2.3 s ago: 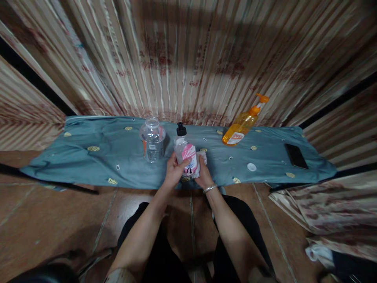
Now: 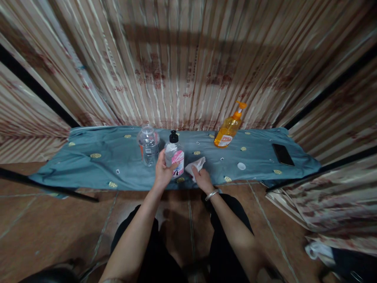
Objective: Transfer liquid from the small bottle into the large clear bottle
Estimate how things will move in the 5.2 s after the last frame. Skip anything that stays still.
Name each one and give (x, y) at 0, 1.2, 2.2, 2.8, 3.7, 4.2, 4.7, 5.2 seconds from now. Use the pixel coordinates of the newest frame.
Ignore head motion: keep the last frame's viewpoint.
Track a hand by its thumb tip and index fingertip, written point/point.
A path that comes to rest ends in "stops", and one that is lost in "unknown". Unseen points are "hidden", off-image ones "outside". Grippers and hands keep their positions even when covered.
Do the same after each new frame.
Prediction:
small pump bottle with pink label: (174, 156) (219, 146) (228, 138) (219, 148) stops
large clear plastic bottle: (148, 145) (148, 145) (148, 145) (148, 145) (148, 140) (150, 153) (138, 162) (138, 162)
white bottle cap: (242, 166) (242, 166) (242, 166) (232, 170) (152, 125) (149, 143) (132, 156) (133, 155)
left hand: (180, 161)/(169, 149) (218, 163)/(210, 148) (227, 163)/(221, 155) (202, 163)/(200, 158) unknown
right hand: (188, 166)/(186, 171) (211, 163)/(222, 153) (218, 150)/(240, 143) (230, 169)/(231, 167) (154, 131)/(151, 119) (160, 147)/(153, 138) (149, 158)/(142, 157) (136, 152)/(149, 151)

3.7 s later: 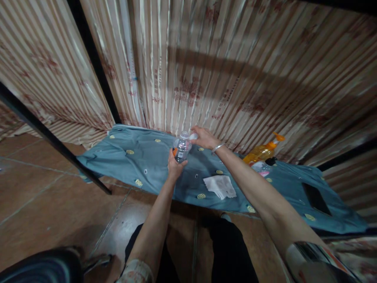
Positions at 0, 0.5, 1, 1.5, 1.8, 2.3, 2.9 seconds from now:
white tissue: (220, 186) (220, 186) (220, 186) (220, 186) (220, 186) (220, 186) (221, 176)
large clear plastic bottle: (183, 148) (184, 160) (173, 166) (172, 166) (170, 162) stops
white bottle cap: (193, 136) (195, 152) (180, 162) (178, 160) (175, 154) (175, 153) (173, 148)
right hand: (191, 141)/(190, 130) (198, 157)/(192, 148) (187, 165)/(180, 163) (177, 157)/(185, 158) (175, 158)/(183, 155) (175, 156)/(180, 151) (218, 175)/(219, 171)

